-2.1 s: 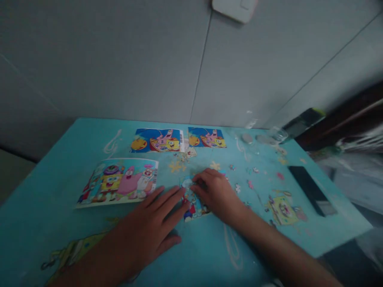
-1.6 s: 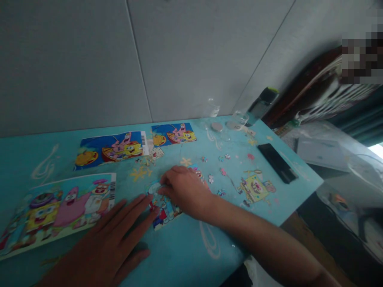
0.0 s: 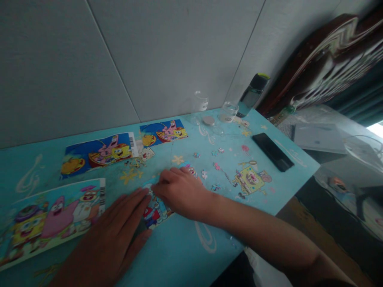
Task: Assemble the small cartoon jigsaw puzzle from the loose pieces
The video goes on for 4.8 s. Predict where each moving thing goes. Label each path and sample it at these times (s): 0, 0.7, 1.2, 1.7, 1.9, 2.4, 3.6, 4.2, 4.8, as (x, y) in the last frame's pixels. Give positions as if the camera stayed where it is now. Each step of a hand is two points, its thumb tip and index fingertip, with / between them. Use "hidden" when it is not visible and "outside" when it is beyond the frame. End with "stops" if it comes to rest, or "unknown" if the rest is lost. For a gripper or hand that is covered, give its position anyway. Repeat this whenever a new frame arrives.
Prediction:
small blue jigsaw piece: hidden (160, 189) (160, 189) (156, 189) (156, 189) (155, 189) (149, 195) (149, 196) (153, 197)
left hand: (145, 228)/(151, 200) (153, 231)/(158, 203) (153, 233)/(158, 205) (153, 232)/(158, 205) (153, 233)/(158, 205) (155, 233)/(158, 205) (157, 236)/(158, 206) (157, 239)/(162, 209) (158, 239)/(161, 210)
right hand: (157, 193)/(159, 194) (169, 196)/(158, 197) (170, 198)/(160, 200) (162, 193)/(154, 186) (161, 192)/(152, 186) (161, 191)/(153, 187) (152, 197)/(148, 198) (154, 196)/(148, 197) (157, 200)/(147, 198)

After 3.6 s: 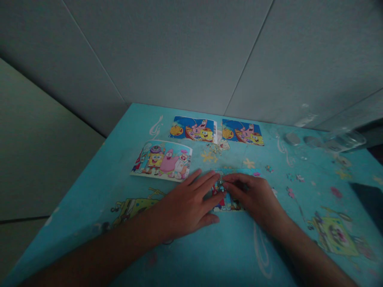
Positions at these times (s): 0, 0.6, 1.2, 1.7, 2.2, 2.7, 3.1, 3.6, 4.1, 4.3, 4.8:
small blue jigsaw piece: (222, 182) (220, 182) (222, 185) (225, 183) (222, 183) (223, 183) (223, 184) (221, 186) (220, 186) (220, 185) (229, 177)
right hand: (225, 184)/(219, 183) (225, 185)/(219, 182) (225, 190)/(217, 183) (228, 186)/(224, 186) (226, 187)/(217, 181) (227, 184)/(221, 185) (225, 186)/(223, 192) (226, 186)/(224, 190) (224, 188)/(222, 187) (223, 189)/(222, 186) (234, 180)/(227, 178)

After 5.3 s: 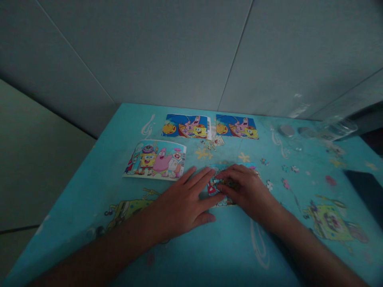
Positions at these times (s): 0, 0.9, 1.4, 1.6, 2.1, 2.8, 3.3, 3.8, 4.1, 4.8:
small blue jigsaw piece: (217, 181) (229, 170) (222, 175) (218, 177) (220, 171) (222, 172) (219, 175) (232, 166) (233, 167) (221, 173)
right hand: (220, 186)/(215, 180) (232, 173)/(228, 170) (227, 178)/(221, 176) (224, 181)/(216, 179) (224, 173)/(216, 171) (226, 173)/(219, 175) (223, 179)/(217, 174) (234, 168)/(228, 164) (232, 170)/(229, 166) (223, 179)/(219, 176)

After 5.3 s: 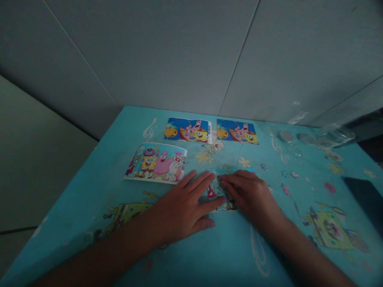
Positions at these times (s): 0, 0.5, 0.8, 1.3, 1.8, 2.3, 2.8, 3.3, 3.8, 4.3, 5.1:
small blue jigsaw piece: (219, 179) (219, 180) (219, 180) (220, 178) (223, 174) (219, 178) (221, 178) (226, 173) (225, 175) stops
right hand: (224, 183)/(218, 182) (224, 186)/(217, 182) (224, 185)/(217, 181) (223, 183)/(218, 176) (231, 179)/(221, 175) (229, 183)/(219, 183) (224, 184)/(219, 177) (235, 177)/(225, 172) (234, 178)/(225, 174) (232, 180)/(224, 176) (231, 183)/(225, 178)

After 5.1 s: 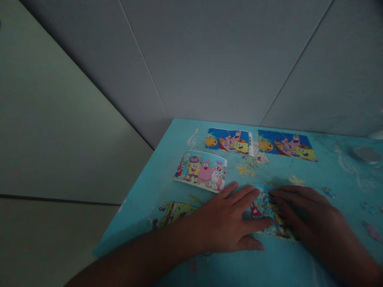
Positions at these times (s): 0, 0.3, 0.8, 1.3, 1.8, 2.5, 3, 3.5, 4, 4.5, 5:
small blue jigsaw piece: (270, 195) (271, 196) (266, 194) (266, 197) (283, 195) (283, 191) (282, 195) (278, 196) (289, 190) (278, 195) (288, 191)
left hand: (265, 251)/(273, 222) (263, 250)/(272, 222) (260, 248)/(272, 223) (258, 247)/(272, 223) (255, 245)/(272, 223) (255, 244)/(271, 223) stops
right hand: (280, 203)/(270, 197) (281, 201)/(273, 194) (271, 202)/(265, 190) (271, 200)/(267, 196) (288, 197)/(280, 196) (289, 194)/(280, 192) (290, 201)/(279, 194) (285, 202)/(275, 194) (298, 198)/(283, 188) (283, 203)/(275, 193) (293, 197)/(283, 191)

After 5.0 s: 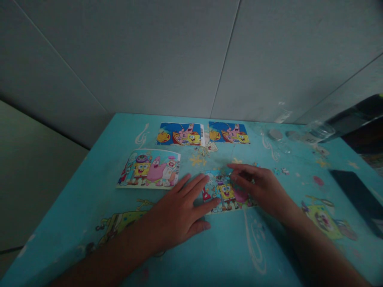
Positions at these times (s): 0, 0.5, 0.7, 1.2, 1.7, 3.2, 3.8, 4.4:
small blue jigsaw piece: (229, 171) (223, 177) (227, 174) (221, 176) (225, 175) (213, 182) hidden hidden
small teal jigsaw piece with dark markings: (256, 166) (256, 166) (256, 166) (256, 166) (256, 166) (256, 166) (260, 165) (247, 171)
left hand: (207, 223)/(219, 202) (207, 225)/(220, 202) (209, 226)/(220, 202) (211, 226)/(220, 202) (210, 226)/(219, 202) (200, 215)/(218, 201) (201, 215)/(219, 203) (202, 219)/(219, 202)
right hand: (232, 176)/(227, 172) (224, 177)/(224, 180) (226, 174)/(226, 176) (224, 178)/(222, 176) (235, 173)/(225, 174) (217, 186)/(213, 185) (258, 163)/(254, 159) (251, 169)/(248, 170)

